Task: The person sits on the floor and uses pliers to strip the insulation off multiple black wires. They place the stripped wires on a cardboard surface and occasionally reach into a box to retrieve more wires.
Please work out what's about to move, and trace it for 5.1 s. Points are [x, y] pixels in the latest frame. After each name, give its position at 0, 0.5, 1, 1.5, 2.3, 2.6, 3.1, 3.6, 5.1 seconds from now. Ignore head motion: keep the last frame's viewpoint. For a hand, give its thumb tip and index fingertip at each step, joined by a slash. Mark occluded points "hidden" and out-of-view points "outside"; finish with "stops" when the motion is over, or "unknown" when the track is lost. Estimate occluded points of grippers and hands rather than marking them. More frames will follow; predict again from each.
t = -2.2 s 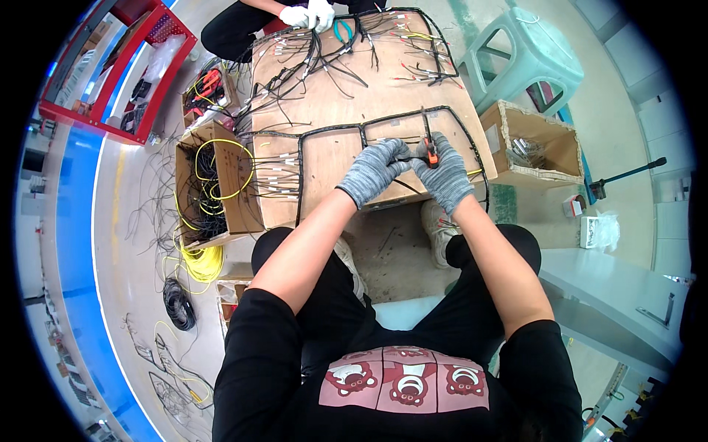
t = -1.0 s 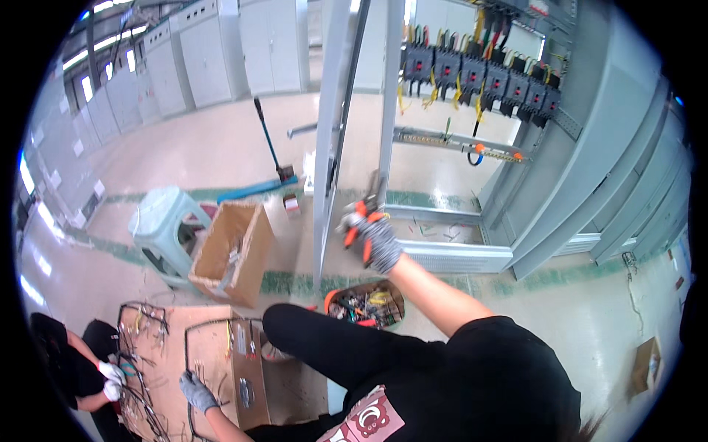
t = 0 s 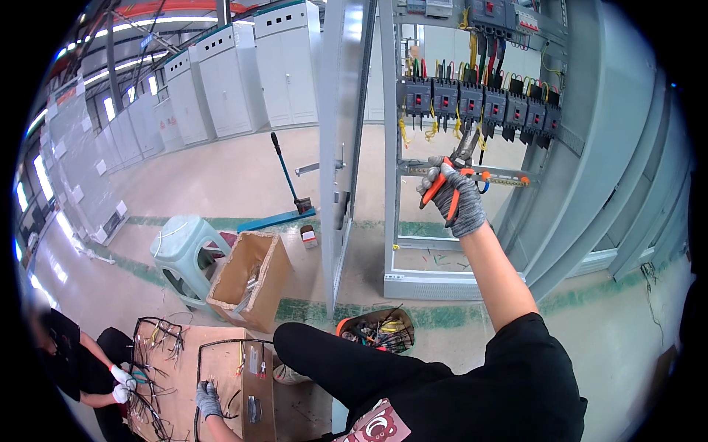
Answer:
orange-handled wire stripping pliers: [452, 172] [262, 314] [215, 361] [203, 363] [188, 350] [191, 353] [206, 364] [206, 370] [207, 371]
black wire harness: [210, 385] [210, 389] [213, 383] [206, 386] [196, 379] stops
left hand: [211, 384]/[207, 381] [207, 386]/[206, 385] [221, 375]/[221, 374] [214, 377]/[215, 378] [202, 374]/[202, 377] [199, 373]/[199, 377] [196, 375]/[197, 376] stops
right hand: [445, 167]/[434, 161] [262, 336]/[256, 323] [226, 373]/[220, 363] [211, 374]/[204, 366] [196, 365]/[192, 359] [197, 362]/[193, 356] [216, 359]/[209, 353] [217, 364]/[209, 358] [219, 368]/[214, 361]

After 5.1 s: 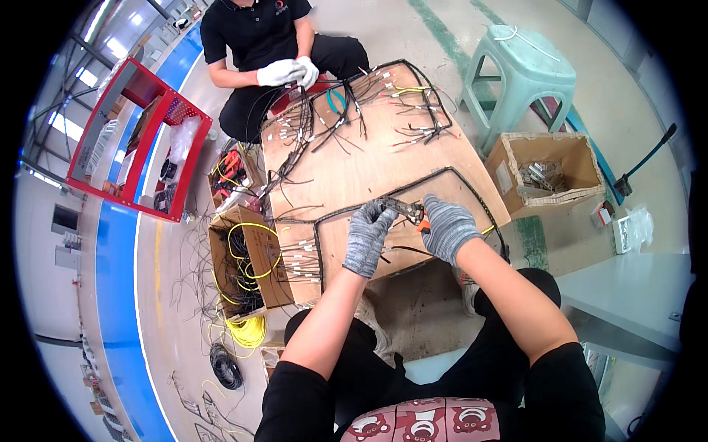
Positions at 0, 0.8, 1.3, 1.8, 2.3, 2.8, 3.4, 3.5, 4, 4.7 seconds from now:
orange-handled wire stripping pliers: [414, 213] [413, 213] [429, 179] [406, 210] [466, 162] [427, 194] [412, 211] [412, 212] [417, 190] [412, 185]
left hand: [392, 207]/[394, 207] [391, 206]/[393, 206] [405, 212]/[402, 211] [403, 216]/[402, 214] [399, 215]/[403, 211] [393, 208]/[391, 206] [390, 214]/[392, 214] [391, 214]/[392, 213] [399, 210]/[399, 211] [400, 213]/[401, 212]
right hand: [431, 228]/[435, 213] [421, 231]/[430, 219] [436, 192]/[436, 177] [413, 212]/[407, 196] [469, 173]/[472, 158] [437, 206]/[441, 192] [432, 220]/[430, 201] [431, 221]/[430, 202] [416, 209]/[418, 186] [419, 201]/[415, 180]

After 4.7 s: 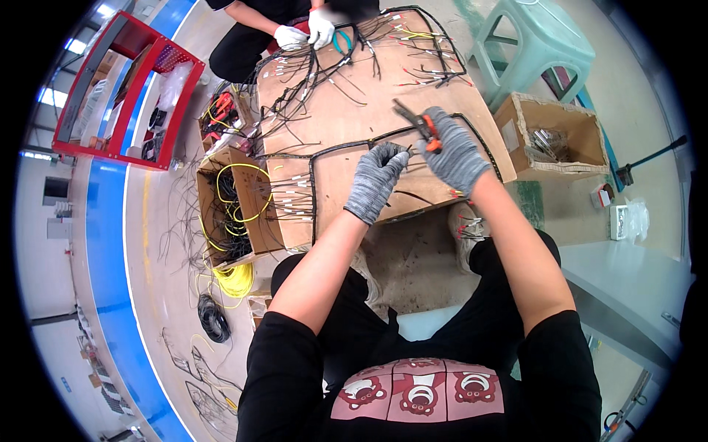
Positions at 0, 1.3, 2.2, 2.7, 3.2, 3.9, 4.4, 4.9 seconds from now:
orange-handled wire stripping pliers: [423, 126] [422, 155] [425, 159] [411, 141] [407, 162] [414, 150] [424, 142] [553, 94]
left hand: [406, 155]/[406, 155] [400, 151]/[401, 148] [401, 150]/[401, 149] [408, 158]/[409, 159] [401, 170]/[407, 167] [412, 158]/[414, 161] [419, 158]/[416, 149] [395, 170]/[394, 170]
right hand: [428, 144]/[426, 121] [438, 171]/[443, 155] [432, 174]/[438, 164] [422, 151]/[418, 133] [424, 164]/[410, 147] [427, 158]/[424, 139] [431, 154]/[432, 133] [545, 104]/[546, 93]

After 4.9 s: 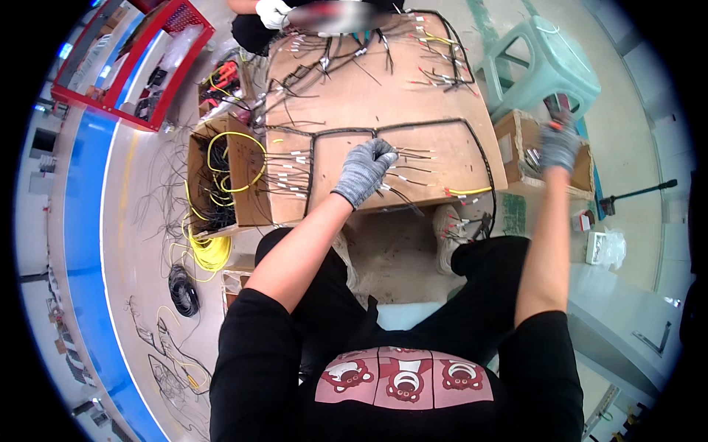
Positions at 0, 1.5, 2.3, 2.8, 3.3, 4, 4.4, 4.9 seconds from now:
orange-handled wire stripping pliers: [555, 117] [444, 114] [430, 146] [431, 146] [433, 147] [445, 120] [413, 138] [567, 149]
black wire harness: [387, 148] [406, 142] [399, 135] [400, 134] [399, 134] [403, 140] [395, 143] [390, 153]
left hand: [397, 160]/[395, 160] [417, 146]/[418, 147] [408, 139]/[409, 140] [409, 139]/[413, 140] [409, 139]/[412, 141] [414, 145]/[416, 144] [413, 148]/[413, 145] [397, 158]/[400, 143]
right hand: [547, 124]/[550, 114] [425, 135]/[432, 125] [448, 159]/[450, 141] [448, 158]/[451, 138] [447, 161]/[450, 147] [450, 135]/[449, 113] [426, 146]/[421, 125] [559, 155]/[568, 154]

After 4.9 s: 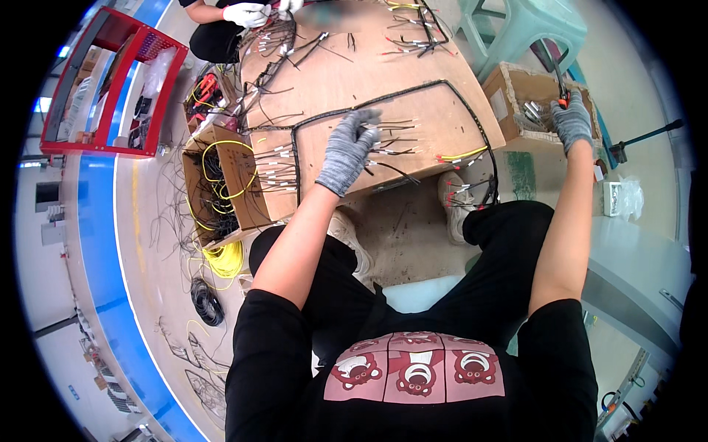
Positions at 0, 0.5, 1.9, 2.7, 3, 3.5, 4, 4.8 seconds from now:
orange-handled wire stripping pliers: [562, 93] [556, 143] [424, 82] [392, 121] [386, 124] stops
black wire harness: [370, 128] [369, 145] [349, 121] stops
left hand: [377, 132]/[378, 116] [389, 172]/[393, 160] [348, 120]/[345, 121] [365, 125]/[367, 125] stops
right hand: [554, 100]/[564, 98] [540, 145]/[541, 147] [429, 95]/[437, 85] [411, 129]/[411, 111] [409, 132]/[406, 113] stops

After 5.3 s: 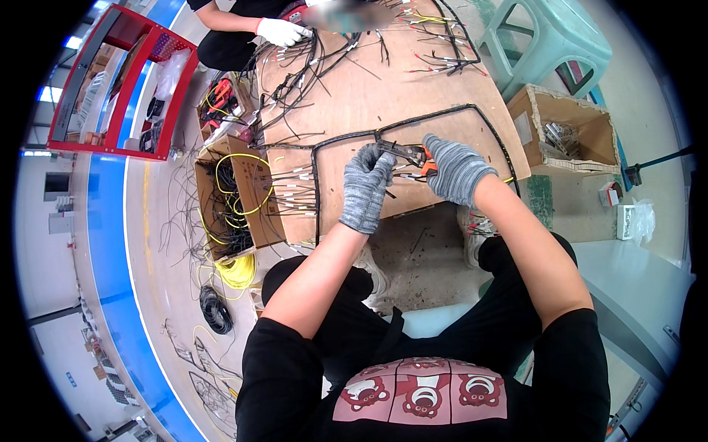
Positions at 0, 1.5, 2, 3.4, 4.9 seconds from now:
orange-handled wire stripping pliers: [416, 156] [396, 159] [554, 95] [423, 138] [418, 150]
left hand: [390, 154]/[392, 152] [404, 160]/[402, 155] [398, 162]/[402, 156] [387, 143]/[391, 145] [393, 154]/[395, 153]
right hand: [436, 172]/[434, 149] [414, 164]/[406, 144] [559, 110]/[563, 99] [439, 153]/[437, 130] [441, 159]/[434, 131]

